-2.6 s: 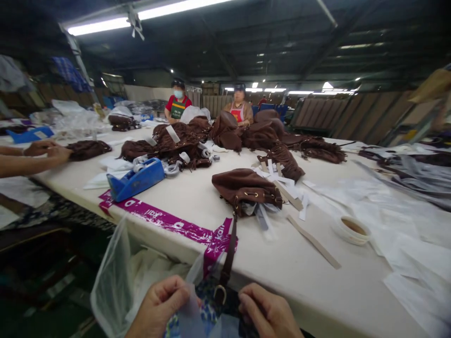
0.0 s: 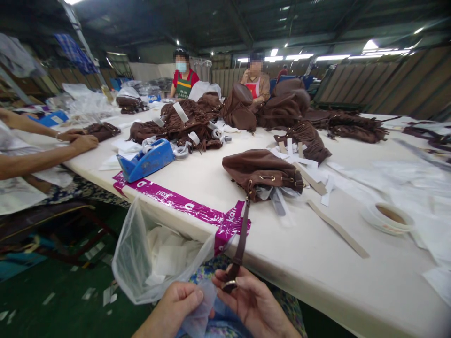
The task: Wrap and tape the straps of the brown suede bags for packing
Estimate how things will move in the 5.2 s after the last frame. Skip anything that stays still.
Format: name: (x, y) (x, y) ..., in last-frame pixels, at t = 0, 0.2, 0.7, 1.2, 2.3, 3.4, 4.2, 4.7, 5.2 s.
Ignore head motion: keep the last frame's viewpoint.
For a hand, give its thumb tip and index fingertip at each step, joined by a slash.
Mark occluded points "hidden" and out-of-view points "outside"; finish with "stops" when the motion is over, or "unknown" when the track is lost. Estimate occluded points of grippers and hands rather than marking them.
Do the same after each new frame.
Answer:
translucent plastic sleeve: (200, 310) (201, 313) (211, 309) (214, 308) (220, 300) (233, 297) (237, 298) (240, 298) (237, 285)
brown bag strap: (241, 246) (239, 252) (254, 247) (255, 245) (252, 244) (250, 242) (247, 252) (247, 250) (245, 241)
left hand: (207, 289)/(211, 317) (209, 291)/(213, 321) (219, 307)/outside (220, 294)/(213, 326) (233, 291)/(222, 317) (231, 284)/(243, 296) (237, 270)/(248, 272) (241, 274)/(248, 272) (236, 262)/(229, 269)
right hand: (235, 285)/(229, 273) (224, 295)/(225, 274) (234, 281)/(238, 270) (234, 278)/(237, 269) (234, 279)/(236, 272) (244, 266)/(235, 267) (257, 278)/(245, 274) (253, 282)/(251, 292) (252, 272)/(247, 277)

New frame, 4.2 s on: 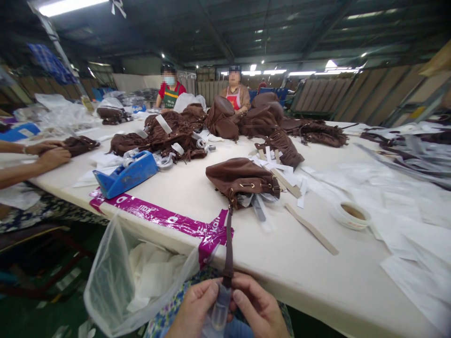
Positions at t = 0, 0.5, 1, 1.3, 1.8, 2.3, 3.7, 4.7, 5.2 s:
translucent plastic sleeve: (218, 314) (222, 314) (219, 300) (218, 292) (223, 280) (220, 265) (237, 223) (267, 199) (267, 207)
brown bag strap: (228, 263) (228, 261) (226, 253) (226, 250) (227, 248) (224, 250) (237, 222) (268, 200) (269, 207)
left hand: (219, 283)/(231, 283) (222, 288)/(231, 283) (218, 275)/(212, 283) (217, 269)/(213, 278) (221, 261)/(218, 271) (218, 242)/(217, 251) (238, 205)/(244, 213) (258, 187)/(257, 192) (249, 187)/(248, 191)
right hand: (237, 290)/(227, 287) (235, 293)/(233, 305) (234, 283)/(230, 290) (234, 277)/(230, 285) (237, 263)/(236, 274) (234, 245)/(236, 253) (243, 207)/(249, 213) (252, 189)/(256, 193) (255, 193)/(262, 196)

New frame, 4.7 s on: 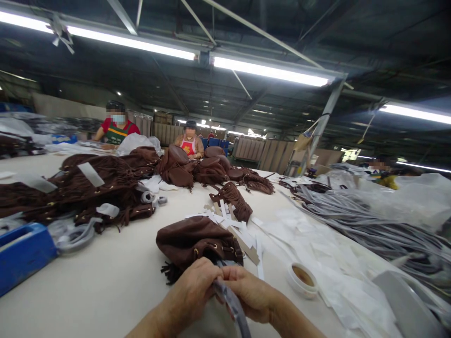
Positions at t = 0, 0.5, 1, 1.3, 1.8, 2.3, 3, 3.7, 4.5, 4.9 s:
translucent plastic sleeve: (234, 305) (236, 322) (234, 325) outside outside (254, 332) (270, 335) outside (270, 337) outside
brown bag strap: (235, 306) (238, 322) (236, 325) outside outside (256, 334) (271, 337) outside (271, 337) outside
left hand: (221, 286)/(221, 292) (210, 286)/(209, 292) (218, 287)/(222, 288) (193, 292)/(201, 295) (208, 294)/(219, 292) (227, 281)/(229, 291) (216, 289)/(220, 298) (227, 296)/(229, 307) (220, 302)/(224, 300) (220, 294)/(221, 300)
right hand: (214, 289)/(219, 288) (220, 301)/(227, 296) (213, 290)/(219, 289) (214, 293)/(220, 294) (209, 299)/(212, 301) (227, 285)/(234, 290) (234, 294)/(235, 295) (237, 299)/(236, 298) (235, 305)/(233, 298) (237, 310)/(234, 299)

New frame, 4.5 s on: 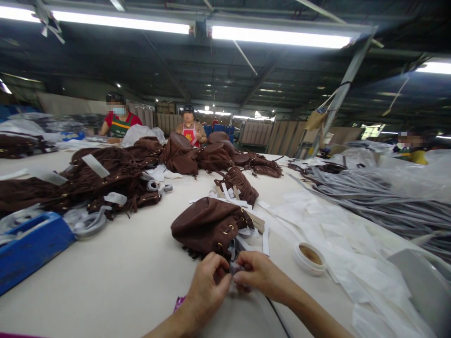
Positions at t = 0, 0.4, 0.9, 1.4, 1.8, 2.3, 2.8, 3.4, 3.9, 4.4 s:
translucent plastic sleeve: (273, 310) (271, 313) (257, 319) outside outside (247, 321) (266, 278) (241, 250) (232, 255) (235, 260)
brown bag strap: (274, 310) (272, 313) (258, 319) outside outside (247, 319) (270, 277) (241, 250) (230, 255) (233, 260)
left hand: (225, 279)/(229, 277) (224, 271)/(225, 277) (220, 262)/(220, 269) (221, 270)/(216, 294) (232, 292)/(230, 310) (234, 277)/(228, 298) (239, 277)/(246, 282) (239, 269)/(245, 272) (234, 258)/(237, 268) (235, 264)/(242, 265)
right hand: (239, 281)/(237, 275) (241, 286)/(238, 276) (226, 260)/(232, 264) (221, 260)/(226, 259) (230, 264)/(232, 277) unknown

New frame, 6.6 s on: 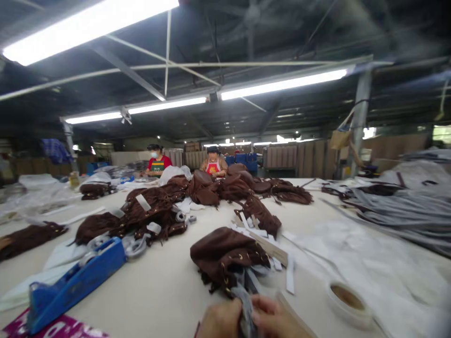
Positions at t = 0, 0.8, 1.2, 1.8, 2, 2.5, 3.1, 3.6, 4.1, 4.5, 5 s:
translucent plastic sleeve: hidden (218, 335) outside (209, 333) (208, 333) (206, 334) (198, 329) (198, 314) (197, 311) (193, 321) (194, 311)
brown bag strap: hidden (218, 334) (218, 335) (209, 333) (207, 333) (205, 332) (198, 329) (198, 314) (197, 311) (192, 321) (194, 311)
long beige paper strip: (290, 310) (290, 310) (290, 310) outside outside outside outside outside outside (177, 320) (169, 320)

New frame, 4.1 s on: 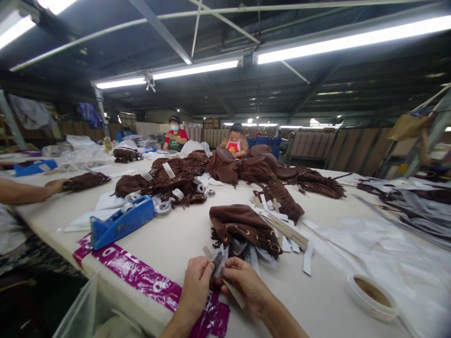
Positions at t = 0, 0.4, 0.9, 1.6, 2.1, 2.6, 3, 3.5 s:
translucent plastic sleeve: (218, 263) (215, 268) (216, 262) (213, 265) (216, 271) (217, 274) (216, 271) (217, 269)
brown bag strap: (218, 263) (214, 269) (216, 262) (213, 265) (216, 271) (217, 274) (216, 271) (217, 269)
long beige paper strip: (230, 286) (225, 269) (217, 272) (206, 256) (210, 255) stops
left hand: (212, 263)/(213, 273) (209, 264)/(205, 276) (211, 270)/(216, 275) (208, 270)/(213, 276) (209, 272)/(216, 277) (210, 271)/(216, 276) (210, 280)/(215, 275) (210, 276)/(215, 278)
right hand: (221, 272)/(226, 269) (233, 269)/(231, 267) (225, 265)/(221, 272) (225, 268)/(219, 276) (224, 274)/(220, 283) (222, 273)/(220, 279) (222, 269)/(219, 272) (222, 262)/(215, 245)

